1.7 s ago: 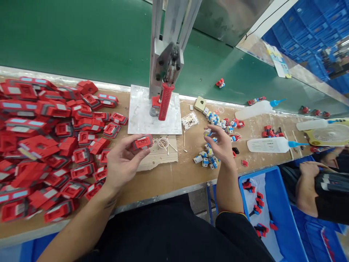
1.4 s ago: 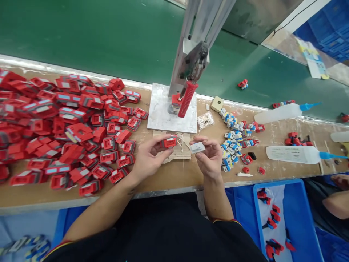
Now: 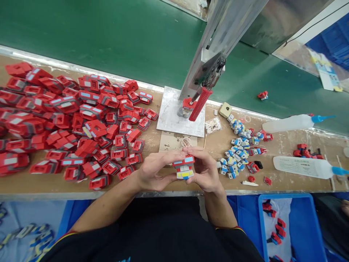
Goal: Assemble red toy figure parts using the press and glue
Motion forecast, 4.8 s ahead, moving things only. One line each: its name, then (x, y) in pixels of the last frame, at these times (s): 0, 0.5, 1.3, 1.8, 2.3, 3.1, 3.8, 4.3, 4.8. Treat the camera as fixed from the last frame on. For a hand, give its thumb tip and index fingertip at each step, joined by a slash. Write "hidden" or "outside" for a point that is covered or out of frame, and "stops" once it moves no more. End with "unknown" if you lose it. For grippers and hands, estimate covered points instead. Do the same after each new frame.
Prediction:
red press lever handle: (200, 104) (200, 104) hidden outside outside outside (245, 69) (220, 112) (208, 115)
assembled red and blue toy figure: (188, 106) (188, 106) (190, 106) (197, 134) (236, 151) (211, 95) (249, 108) stops
red toy body shell: (183, 162) (181, 152) (180, 112) (200, 158) (198, 137) (176, 104) (188, 100) (191, 103) (190, 104)
blue, white and yellow toy part: (185, 174) (174, 160) (175, 117) (177, 154) (171, 140) hidden hidden hidden hidden
left hand: (182, 176)/(189, 156) (177, 168)/(182, 141) (173, 123)/(185, 114) (176, 170)/(194, 146) (177, 151)/(183, 126) (178, 116)/(171, 94) (184, 110)/(187, 96) (187, 111)/(191, 100) (187, 111)/(191, 100)
right hand: (185, 185)/(187, 154) (202, 164)/(195, 142) unknown

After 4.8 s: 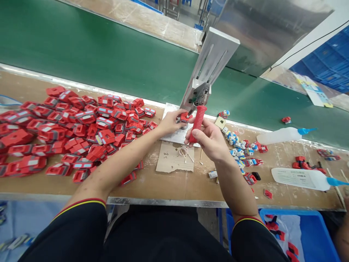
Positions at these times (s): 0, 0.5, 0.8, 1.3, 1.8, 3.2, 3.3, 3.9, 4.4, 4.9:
red press lever handle: (197, 124) (193, 116) stops
red toy body shell: (149, 112) (150, 111) (151, 110) (159, 131) (170, 148) (167, 157) (167, 157) (166, 158) (165, 154) (166, 153)
thin glue swab: (189, 155) (189, 155) (189, 155) (189, 153) (183, 150) (174, 156) (173, 156) (178, 156) (189, 150) (192, 149)
left hand: (185, 123)/(189, 114) (170, 118)/(176, 103) (147, 114)/(151, 111) (164, 135)/(157, 124) (177, 154)/(171, 143) (180, 167)/(175, 157) (180, 166)/(175, 157) (179, 166)/(174, 157) (177, 161)/(166, 151) (177, 157)/(170, 151)
right hand: (188, 127)/(185, 123) (210, 135)/(210, 125) (187, 164)/(187, 156) (189, 154)/(183, 153) (185, 150)/(182, 152) (178, 152)/(181, 154) (178, 152)/(181, 153) (180, 155)/(181, 155) (189, 149)/(188, 152) (195, 147)/(196, 149)

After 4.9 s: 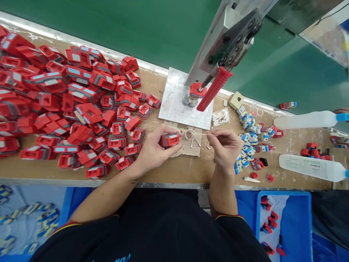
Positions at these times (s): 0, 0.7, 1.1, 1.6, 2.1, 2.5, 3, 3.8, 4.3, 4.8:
thin glue swab: (201, 134) (195, 133) (204, 139) (186, 144) (186, 144) (190, 143) (195, 134) (187, 143) (189, 142) (203, 137)
left hand: (183, 145)/(174, 137) (180, 142)/(177, 127) (183, 145)/(182, 131) (183, 147)/(183, 134) (182, 146)/(182, 134) stops
right hand: (205, 132)/(207, 135) (195, 133)/(194, 136) (212, 137)/(216, 138) (193, 141)/(196, 142) (192, 142)/(197, 145) (194, 142)/(198, 146) (196, 134)/(195, 138) (191, 141)/(195, 144) (193, 141)/(198, 144) (203, 138)/(204, 141)

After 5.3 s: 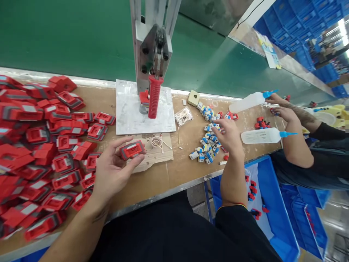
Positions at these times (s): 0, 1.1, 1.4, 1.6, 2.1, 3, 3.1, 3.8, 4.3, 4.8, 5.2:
red toy body shell: (144, 97) (144, 97) (144, 97) (144, 97) (144, 97) (144, 97) (144, 97) (144, 97) (146, 94) (144, 125) (192, 149)
blue, white and yellow toy part: (143, 106) (143, 106) (143, 106) (143, 106) (143, 106) (143, 106) (143, 106) hidden hidden (145, 136) (195, 157)
red toy body shell: (132, 150) (147, 156) (150, 155) (151, 156) (157, 179) (153, 173) (150, 173) (130, 107) (129, 104) (125, 134) (139, 136)
blue, white and yellow toy part: hidden (166, 161) (159, 161) (159, 161) (163, 191) (159, 186) (154, 188) (137, 134) (130, 112) (118, 144) (131, 147)
left hand: (144, 154)/(135, 141) (154, 162)/(152, 147) (148, 162)/(154, 148) (155, 170)/(155, 150) (161, 193)/(161, 171) (164, 198)/(153, 165) (166, 201)/(153, 162) (134, 125)/(150, 110) (133, 120)/(147, 105) (125, 160)/(141, 131) (135, 160)/(145, 124)
right hand: (211, 127)/(209, 124) (162, 170)/(167, 153) (152, 171)/(161, 156) (151, 171)/(163, 159) (168, 205)/(155, 160) (165, 197)/(155, 161) (160, 197)/(152, 160) (153, 130)/(140, 127) unknown

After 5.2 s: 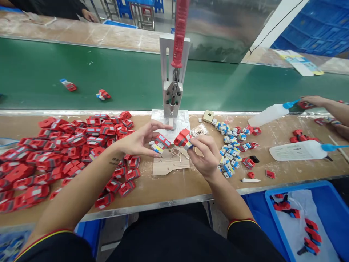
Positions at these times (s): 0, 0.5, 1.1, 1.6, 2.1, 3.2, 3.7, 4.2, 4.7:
red press lever handle: (180, 33) (180, 33) (180, 33) (178, 29) (179, 115) (175, 117) (173, 123) (169, 120) (174, 116)
red toy body shell: (183, 137) (195, 122) (191, 109) stops
blue, white and yellow toy part: (188, 145) (201, 125) (192, 108) stops
red toy body shell: (162, 141) (156, 131) (156, 118) (170, 117) stops
blue, white and yellow toy part: (157, 148) (155, 141) hidden hidden hidden hidden hidden hidden hidden
left hand: (159, 157)/(167, 134) (158, 146)/(160, 129) (164, 128)/(158, 114) (172, 125)/(171, 113) (172, 124)/(172, 115) (173, 124)/(174, 114) stops
right hand: (188, 144)/(186, 141) (199, 128)/(196, 126) (197, 103)/(197, 94) (156, 13)/outside (169, 120)/(162, 110) (170, 123)/(183, 115) (164, 132)/(182, 129) (163, 134)/(181, 131) (170, 122)/(191, 122)

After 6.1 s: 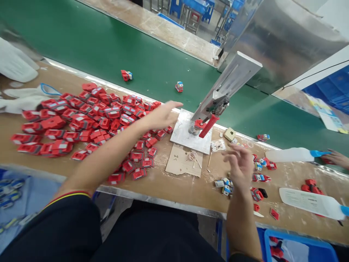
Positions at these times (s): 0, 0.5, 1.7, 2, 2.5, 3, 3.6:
thin glue swab: (197, 161) (198, 162) (194, 159) (193, 159) (200, 154) (203, 154) (197, 152)
red toy body shell: hidden hidden (175, 137) (175, 135) (184, 147) (185, 148) (188, 155)
left hand: (174, 120)/(182, 107) (147, 127)/(155, 127) (181, 142)/(179, 132) (184, 141)/(178, 130) (191, 151)/(186, 142) (192, 154)/(186, 143) (194, 161)/(192, 151)
right hand: (227, 153)/(230, 149) (198, 170)/(198, 165) (198, 162)/(192, 157) (193, 161)/(190, 162) (202, 154)/(202, 156) (209, 151)/(210, 154) (206, 152)/(208, 154)

